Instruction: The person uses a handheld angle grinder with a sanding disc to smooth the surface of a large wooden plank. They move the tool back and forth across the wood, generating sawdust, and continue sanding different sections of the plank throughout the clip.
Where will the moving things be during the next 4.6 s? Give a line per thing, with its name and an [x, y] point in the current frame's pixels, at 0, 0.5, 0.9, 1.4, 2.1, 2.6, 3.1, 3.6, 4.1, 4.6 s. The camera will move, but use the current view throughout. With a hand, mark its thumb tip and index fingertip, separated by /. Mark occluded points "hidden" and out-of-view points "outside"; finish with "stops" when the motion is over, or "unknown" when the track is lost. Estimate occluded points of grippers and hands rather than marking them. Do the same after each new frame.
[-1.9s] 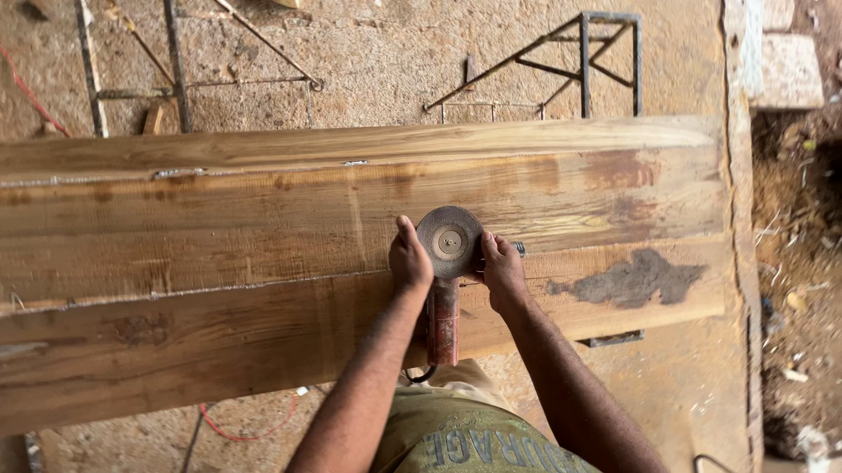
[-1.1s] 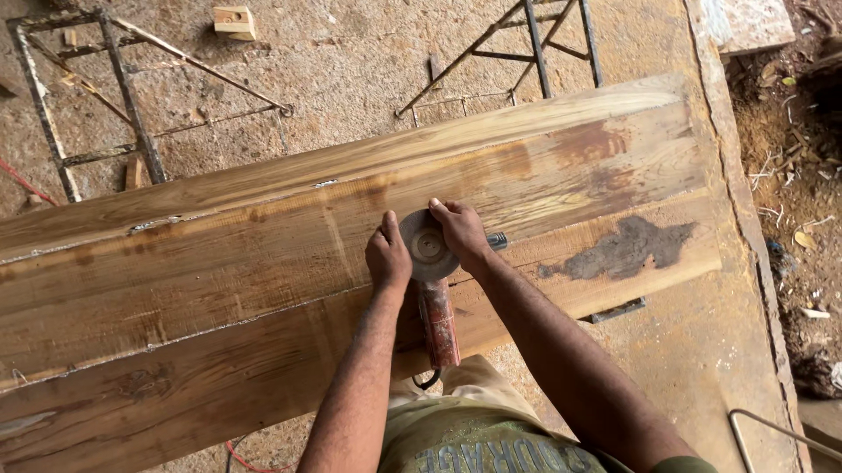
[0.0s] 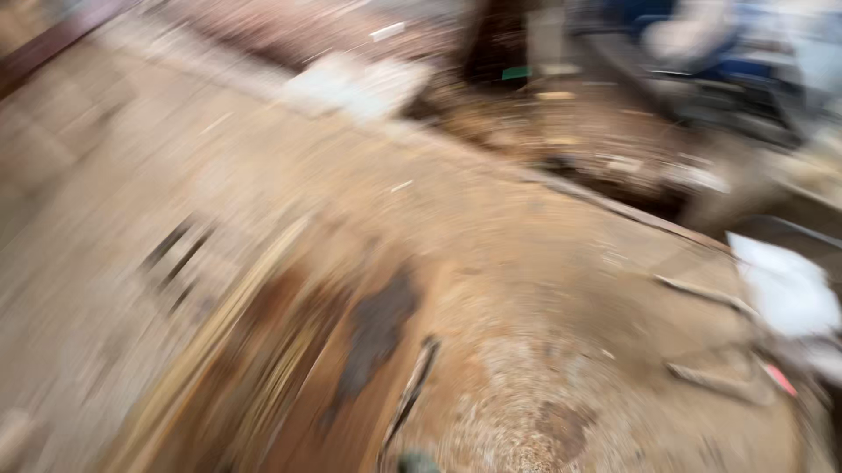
angle grinder with red sanding disc: [351, 411] [471, 404] [392, 384] [235, 429] outside outside outside outside outside outside
left hand: [344, 403]/[340, 394] outside/[483, 440] outside/[412, 463] outside outside outside outside outside outside outside
right hand: [397, 430]/[401, 414] [481, 450]/[448, 401] [383, 415]/[385, 392] outside/[224, 452] outside/[198, 466] outside outside/[188, 452] outside outside outside

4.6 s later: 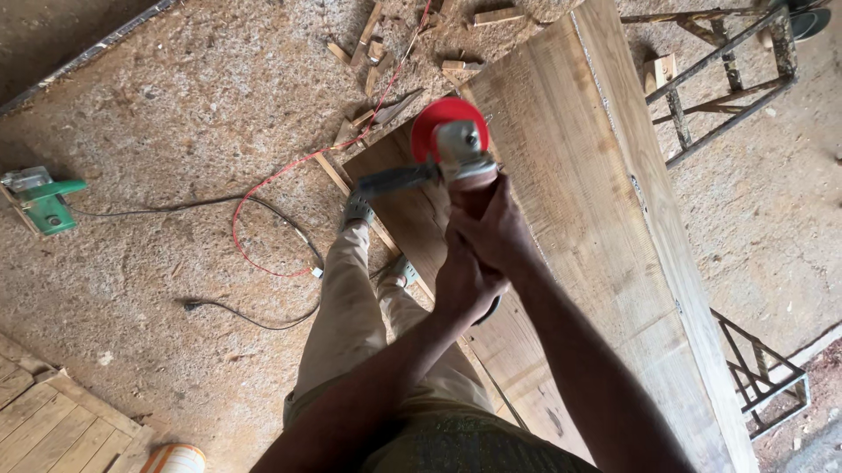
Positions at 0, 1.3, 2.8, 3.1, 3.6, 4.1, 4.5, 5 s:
angle grinder with red sanding disc: [470, 176] [430, 204] [405, 175] [378, 187] [434, 194] [388, 176] [440, 168] [505, 158]
left hand: [512, 265]/[460, 221] [471, 293]/[414, 248] [460, 269]/[396, 224] [442, 275]/[381, 237] [474, 283]/[412, 230] [448, 264]/[386, 220] [484, 260]/[425, 207] [535, 255]/[484, 201]
right hand: [453, 213]/[494, 171] [411, 242]/[452, 199] [393, 217]/[434, 165] [367, 228]/[404, 177] [411, 229]/[457, 188] [378, 219]/[415, 170] [424, 207]/[469, 160] [482, 193]/[524, 160]

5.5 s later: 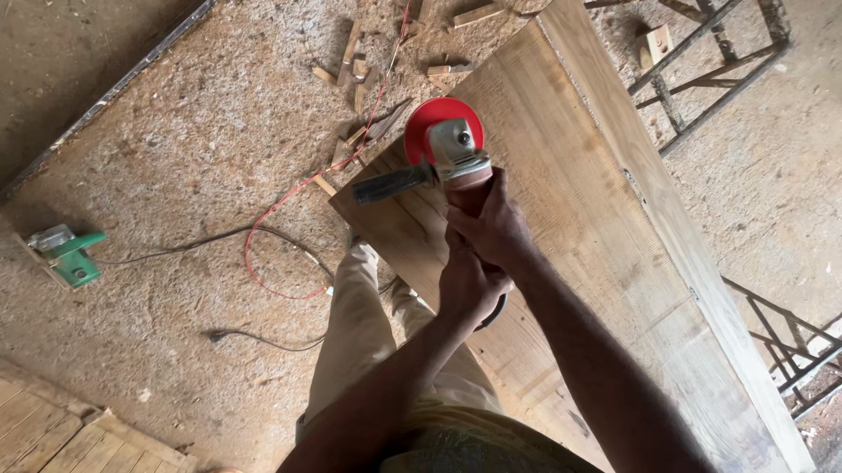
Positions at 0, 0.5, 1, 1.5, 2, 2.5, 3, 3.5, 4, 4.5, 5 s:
angle grinder with red sanding disc: [464, 173] [477, 173] [436, 224] [493, 244] [435, 195] [474, 253] [465, 244] [431, 181] [328, 197] [322, 187] [444, 284]
left hand: [518, 269]/[459, 219] [522, 272]/[466, 216] [483, 315]/[430, 264] [489, 338]/[458, 270] [450, 284]/[408, 225] [469, 332]/[440, 269] [474, 327]/[446, 262] [452, 277]/[406, 211] [375, 282]/[320, 235] [363, 269]/[301, 216] [434, 364]/[414, 301]
right hand: [451, 215]/[490, 169] [460, 212]/[502, 172] [420, 261]/[462, 221] [461, 264]/[498, 258] [411, 219]/[451, 207] [447, 272]/[481, 265] [438, 258]/[476, 249] [407, 205]/[452, 181] [314, 229]/[358, 192] [304, 216]/[350, 186] [418, 300]/[449, 293]

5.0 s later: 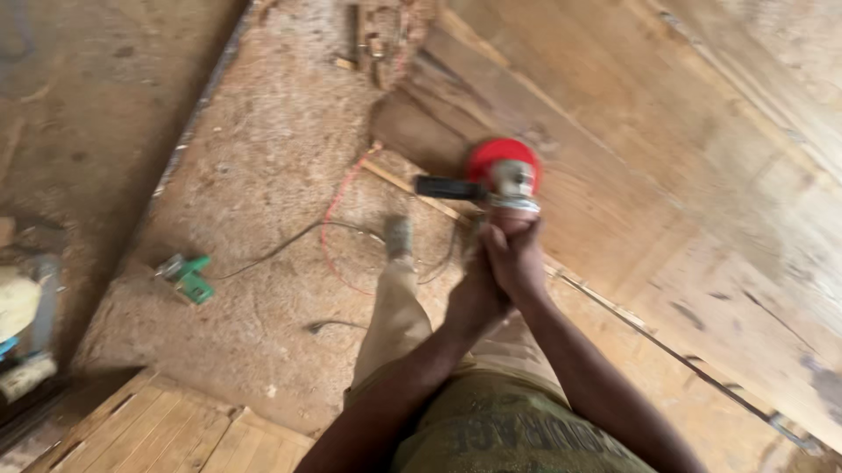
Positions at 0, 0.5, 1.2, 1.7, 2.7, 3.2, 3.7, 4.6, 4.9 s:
angle grinder with red sanding disc: [513, 210] [530, 209] [560, 247] [583, 252] [639, 279] [574, 188] [664, 253] [564, 149] [611, 191]
left hand: [526, 290]/[487, 235] [520, 277]/[521, 239] [548, 319]/[529, 262] [563, 322]/[553, 263] [604, 345]/[602, 280] [593, 266]/[560, 220] [643, 321]/[633, 259] [582, 232]/[539, 187] [611, 271]/[585, 214]
right hand: [492, 232]/[525, 220] [503, 228]/[545, 214] [531, 260]/[560, 259] [556, 262]/[585, 259] [610, 285]/[631, 292] [550, 212]/[581, 197] [640, 259]/[651, 265] [543, 177]/[573, 163] [586, 212]/[616, 206]

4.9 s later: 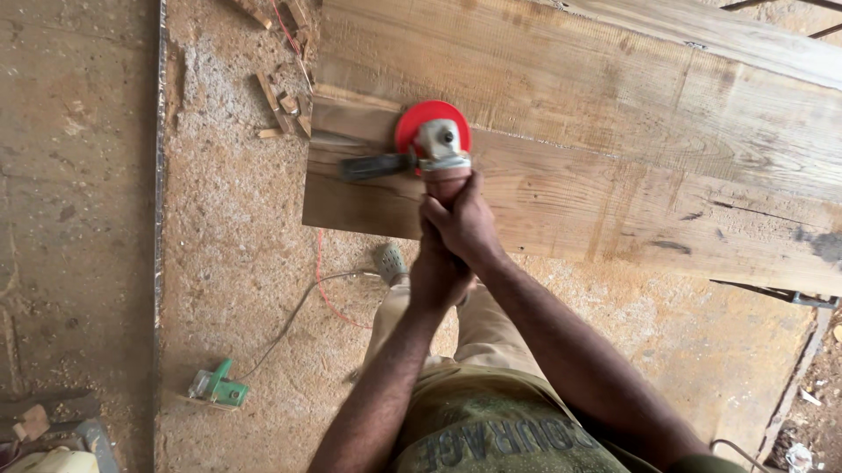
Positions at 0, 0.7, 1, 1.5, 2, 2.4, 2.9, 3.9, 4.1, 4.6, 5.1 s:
angle grinder with red sanding disc: [445, 167] [568, 196] [496, 166] [356, 144] [494, 187] [536, 188] [373, 143] [589, 217] [519, 208] [444, 227] [591, 254]
left hand: [481, 249]/[428, 203] [558, 269]/[524, 210] [511, 255]/[475, 207] [403, 224]/[400, 188] [517, 268]/[469, 212] [535, 272]/[495, 217] [432, 221]/[381, 202] [577, 283]/[544, 234] [526, 290]/[492, 260] [477, 299]/[450, 259] [569, 333]/[547, 272]
right hand: [427, 201]/[468, 175] [542, 207]/[572, 198] [473, 192]/[516, 175] [347, 181]/[386, 145] [472, 212]/[510, 196] [507, 206]/[544, 196] [372, 185]/[406, 150] [561, 230]/[589, 220] [500, 231]/[521, 213] [430, 262]/[466, 233] [564, 266]/[596, 261]

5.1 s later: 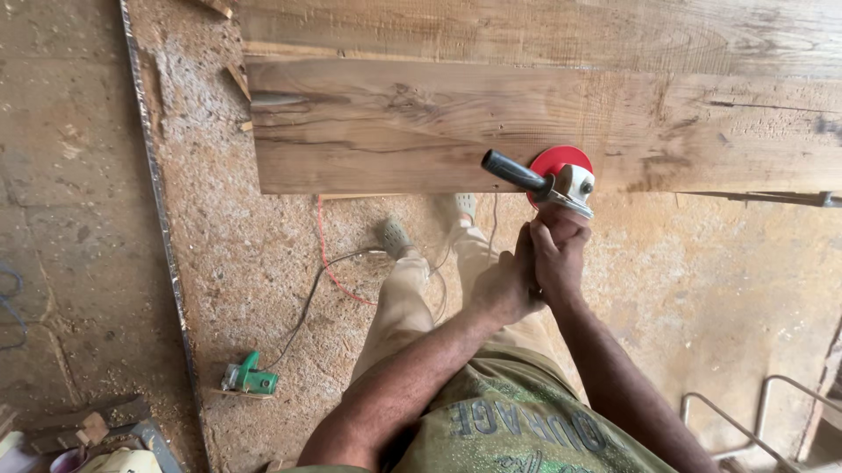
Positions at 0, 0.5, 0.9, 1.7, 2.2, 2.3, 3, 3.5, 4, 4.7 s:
angle grinder with red sanding disc: [564, 209] [378, 201] [548, 209] [484, 165] [497, 149] [440, 140] [473, 128] [530, 147] [288, 140] [514, 141]
left hand: [547, 296]/[519, 234] [432, 265]/[400, 231] [542, 291]/[511, 240] [512, 245]/[478, 208] [504, 233]/[472, 199] [466, 226]/[446, 202] [496, 219]/[474, 180] [534, 237]/[485, 177] [374, 201]/[321, 180] [555, 219]/[496, 171]
right hand: [536, 226]/[574, 217] [374, 238]/[406, 201] [520, 229]/[553, 218] [510, 167]/[473, 168] [473, 174]/[510, 151] [421, 171]/[458, 148] [454, 163]/[488, 150] [507, 175]/[538, 161] [295, 181]/[325, 144] [496, 172]/[533, 150]

